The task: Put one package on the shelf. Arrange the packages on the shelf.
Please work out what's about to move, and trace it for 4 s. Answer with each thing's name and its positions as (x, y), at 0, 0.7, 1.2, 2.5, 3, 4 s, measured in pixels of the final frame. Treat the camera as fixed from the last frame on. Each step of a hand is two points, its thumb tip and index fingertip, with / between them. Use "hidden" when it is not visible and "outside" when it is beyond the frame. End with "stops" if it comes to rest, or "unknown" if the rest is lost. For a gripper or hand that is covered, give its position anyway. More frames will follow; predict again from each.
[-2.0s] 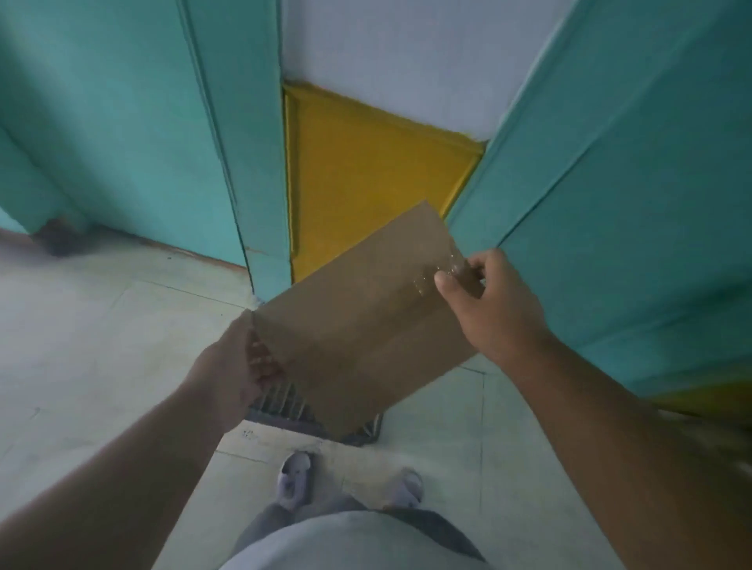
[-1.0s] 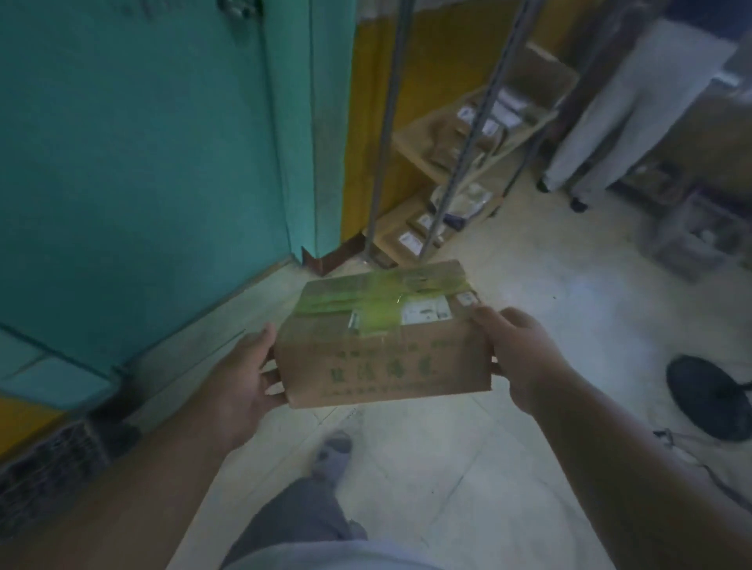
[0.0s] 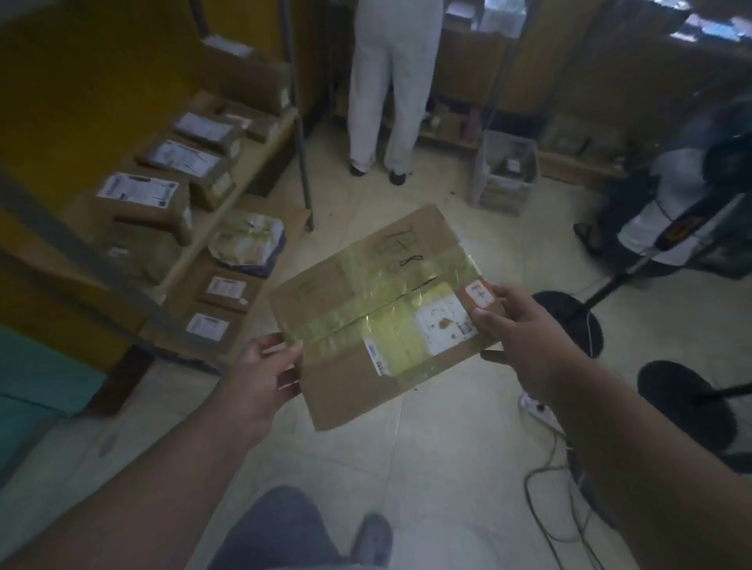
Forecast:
brown carton with yellow tape and green print: (385, 315) (469, 147) (396, 133) (296, 211) (278, 201) (293, 173)
left hand: (300, 342)/(297, 333) (414, 181)/(401, 173) (373, 181)/(359, 184) (300, 235)/(300, 239) (286, 227)/(282, 228) (315, 217)/(306, 216)
right hand: (474, 310)/(470, 294) (515, 131)/(520, 119) (409, 108)/(405, 97) (288, 191)/(280, 184) (280, 201)/(270, 196) (307, 190)/(297, 185)

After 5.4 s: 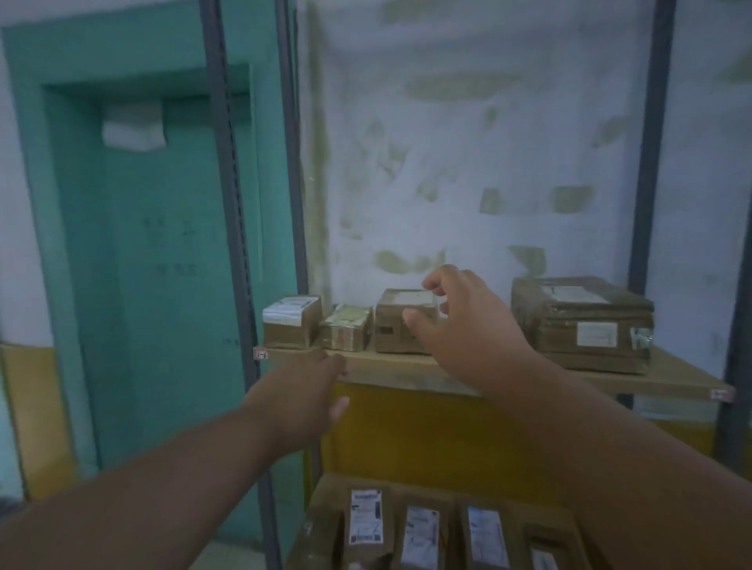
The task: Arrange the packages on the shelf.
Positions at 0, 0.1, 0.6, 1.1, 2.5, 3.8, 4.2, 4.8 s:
small crumpled tape-wrapped parcel: hidden (495, 328) (495, 328) (495, 328) (495, 328) (476, 320) (485, 331) (478, 329)
left hand: (351, 392)/(353, 363) (334, 374)/(337, 349) (272, 327)/(276, 304) (285, 315)/(306, 299) (325, 333)/(333, 321) (380, 326)/(392, 298) (442, 328)/(455, 304) (451, 325)/(457, 323)
right hand: (405, 304)/(419, 279) (383, 302)/(397, 276) (310, 306)/(319, 290) (296, 324)/(309, 306) (349, 321)/(352, 316) (424, 307)/(428, 289) (490, 326)/(491, 312) (502, 333)/(502, 338)

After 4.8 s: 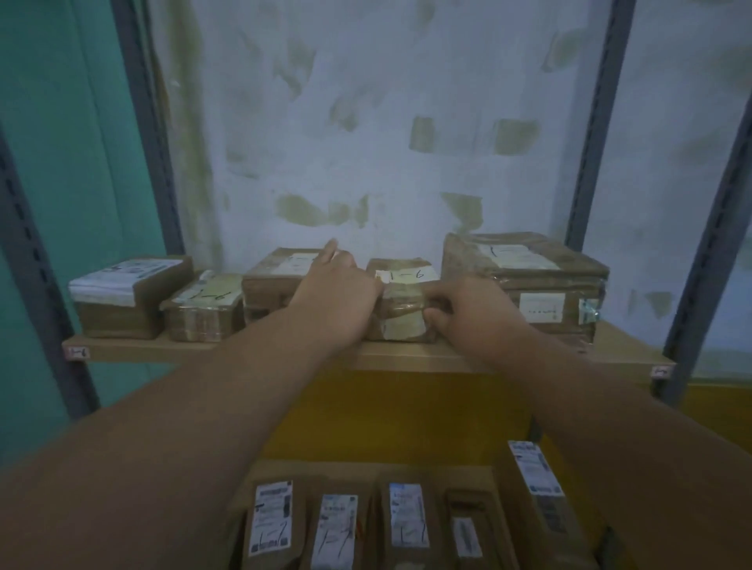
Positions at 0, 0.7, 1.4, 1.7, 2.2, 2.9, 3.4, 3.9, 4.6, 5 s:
large tape-wrapped brown box with white labels: (529, 286) (529, 286) (519, 293) (522, 292) (550, 285) (433, 304) hidden hidden hidden hidden
left hand: (364, 300)/(374, 296) (372, 300)/(374, 290) (492, 251)/(478, 255) (489, 252)/(481, 249) (496, 257)/(486, 247) (215, 424)/(228, 402) (158, 569)/(169, 546) outside/(187, 564) outside/(182, 561) outside/(208, 566)
right hand: (430, 310)/(429, 317) (432, 303)/(430, 304) (565, 284)/(573, 246) (556, 288)/(558, 252) (555, 260)/(556, 220) (208, 365)/(224, 318) (169, 498)/(186, 465) (208, 529)/(212, 502) (213, 532)/(220, 504) (275, 510)/(281, 474)

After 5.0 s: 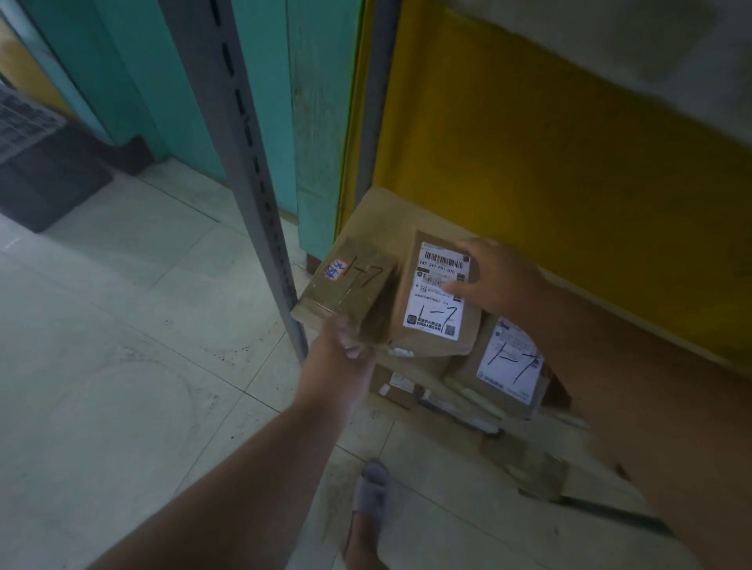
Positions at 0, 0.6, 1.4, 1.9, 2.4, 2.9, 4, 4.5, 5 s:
flat brown box with black print and small barcode: (681, 413) (681, 413) (681, 413) (681, 413) (681, 413) (681, 413) (693, 449) (663, 435) (661, 428)
left hand: (370, 342)/(352, 311) (381, 340)/(365, 314) (475, 406)/(440, 369) (487, 412)/(452, 387) (600, 462)/(557, 426) (586, 461)/(535, 428) (726, 442)/(725, 415) (660, 419)/(678, 382) (652, 407)/(669, 371)
right hand: (443, 286)/(458, 242) (440, 293)/(459, 263) (530, 341)/(543, 299) (545, 347)/(554, 302) (623, 378)/(642, 325) (601, 402)/(613, 345) (723, 538)/(738, 516) (689, 508)/(698, 491) (676, 497)/(696, 485)

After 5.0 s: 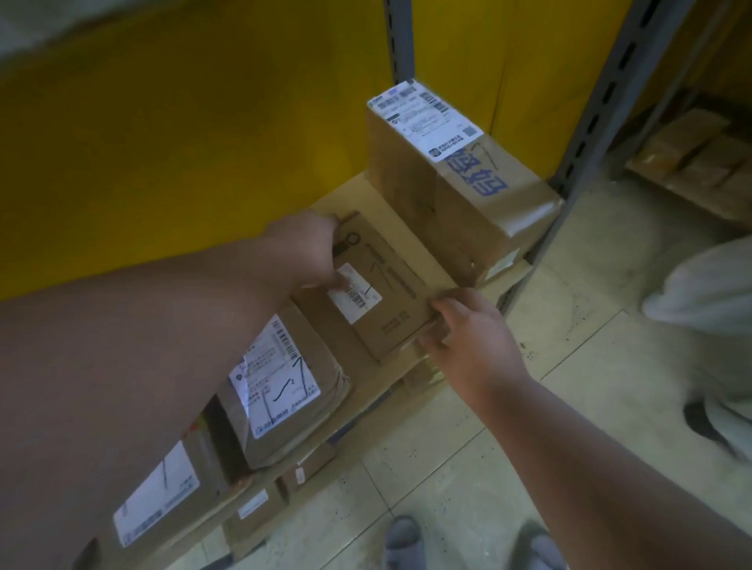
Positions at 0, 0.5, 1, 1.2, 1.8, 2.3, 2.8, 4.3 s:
tall brown box with blue characters: (458, 182) (459, 178) (453, 176) (450, 186) (465, 186) (486, 240) hidden hidden
left hand: (349, 283)/(328, 240) (415, 134)/(401, 113) (415, 141)/(398, 125) (406, 151)/(391, 134) (410, 177)/(392, 134) (396, 442)/(366, 391) outside (265, 513)/(259, 490)
right hand: (425, 329)/(430, 295) (496, 260)/(537, 207) (479, 254)/(520, 220) (478, 266)/(521, 230) (497, 275)/(539, 233) (449, 434)/(461, 369) outside (301, 491)/(292, 456)

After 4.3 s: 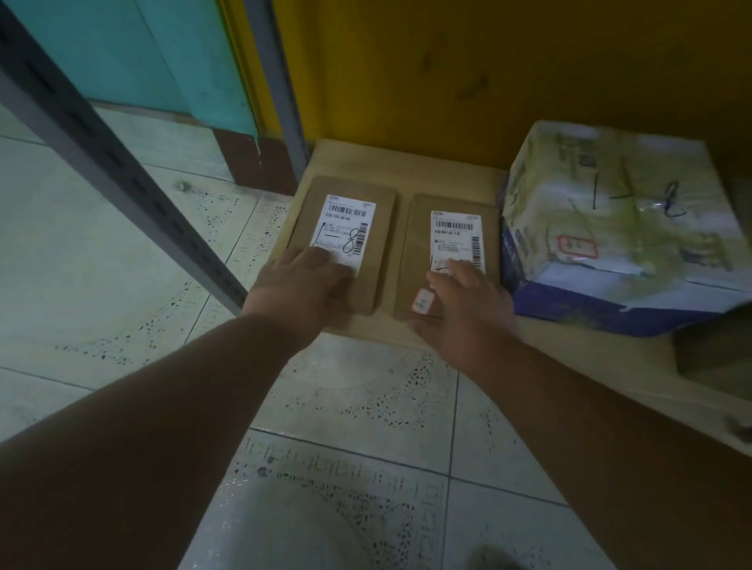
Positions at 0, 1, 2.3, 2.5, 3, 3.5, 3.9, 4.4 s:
brown carton with yellow tape and green print: (719, 353) (719, 353) (719, 353) (719, 353) (719, 353) outside (750, 289) outside
white and purple box with yellow tape: (623, 223) (628, 226) (686, 262) (707, 267) (733, 271) outside stops
left hand: (337, 293)/(354, 260) (544, 266)/(558, 203) (586, 300)/(603, 260) (602, 302)/(621, 263) (604, 302)/(618, 270) outside outside outside
right hand: (407, 319)/(430, 267) (650, 280)/(657, 267) (745, 339)/outside outside outside outside outside outside

